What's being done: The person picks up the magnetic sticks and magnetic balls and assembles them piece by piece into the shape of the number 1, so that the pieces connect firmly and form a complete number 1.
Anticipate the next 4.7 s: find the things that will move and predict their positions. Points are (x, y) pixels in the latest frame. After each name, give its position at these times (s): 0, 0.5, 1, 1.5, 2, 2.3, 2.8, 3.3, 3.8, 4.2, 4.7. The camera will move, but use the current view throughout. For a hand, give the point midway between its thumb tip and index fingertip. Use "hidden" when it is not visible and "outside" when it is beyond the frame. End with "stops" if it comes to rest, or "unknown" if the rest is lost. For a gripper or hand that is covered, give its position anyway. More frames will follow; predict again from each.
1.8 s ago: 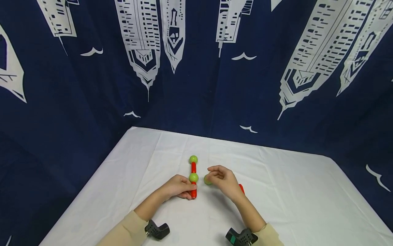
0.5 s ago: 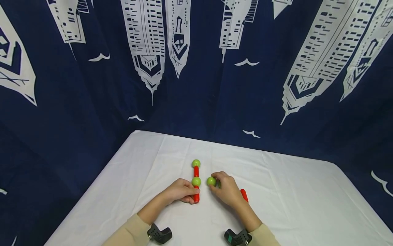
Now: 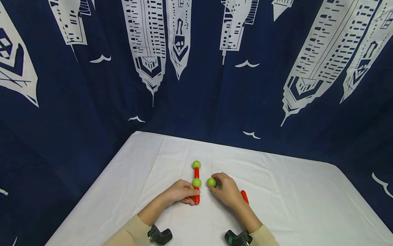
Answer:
green magnetic ball: (211, 182) (215, 177) (216, 179) (211, 187) (205, 199) (203, 204) (200, 208) stops
right hand: (215, 183) (218, 178) (219, 180) (215, 188) (208, 199) (206, 205) (202, 208) stops

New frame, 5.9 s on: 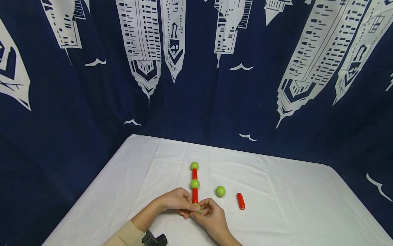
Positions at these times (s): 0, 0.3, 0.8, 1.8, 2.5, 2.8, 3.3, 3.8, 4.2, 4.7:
left hand: (200, 210) (200, 209) (200, 207) (200, 202) unknown
right hand: (199, 209) (199, 208) (199, 208) (202, 204) (219, 191) (226, 187) (237, 188) (240, 194) (242, 198) (241, 195)

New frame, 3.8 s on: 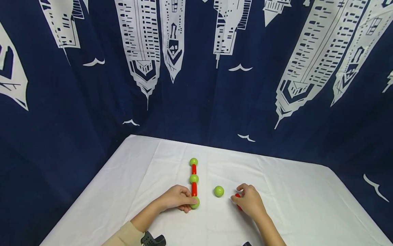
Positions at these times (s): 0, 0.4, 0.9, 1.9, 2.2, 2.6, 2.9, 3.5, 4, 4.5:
red magnetic stick: (238, 200) (238, 200) (238, 199) (215, 206) (207, 213) (201, 217) (198, 218) (195, 218) stops
right hand: (239, 194) (241, 199) (240, 195) (216, 201) (209, 208) (202, 213) (199, 214) stops

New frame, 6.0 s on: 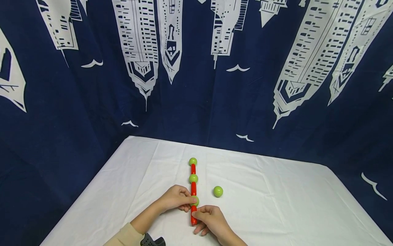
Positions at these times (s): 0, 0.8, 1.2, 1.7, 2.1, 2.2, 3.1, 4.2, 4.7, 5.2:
left hand: (199, 201) (197, 205) (199, 214) stops
right hand: (196, 214) (196, 214) (196, 214) (196, 214) (196, 215) (198, 214) (219, 191) (220, 190) (222, 190) (220, 192)

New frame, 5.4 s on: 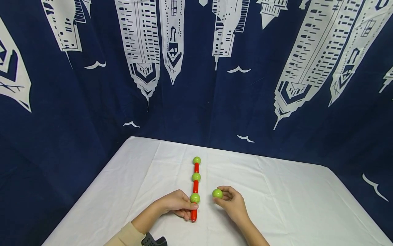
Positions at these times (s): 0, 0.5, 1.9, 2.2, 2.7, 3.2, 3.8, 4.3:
green magnetic ball: (217, 194) (213, 198) (193, 227) (192, 229) (192, 229) (192, 228) (192, 227) hidden
right hand: (219, 194) (214, 199) (196, 229) stops

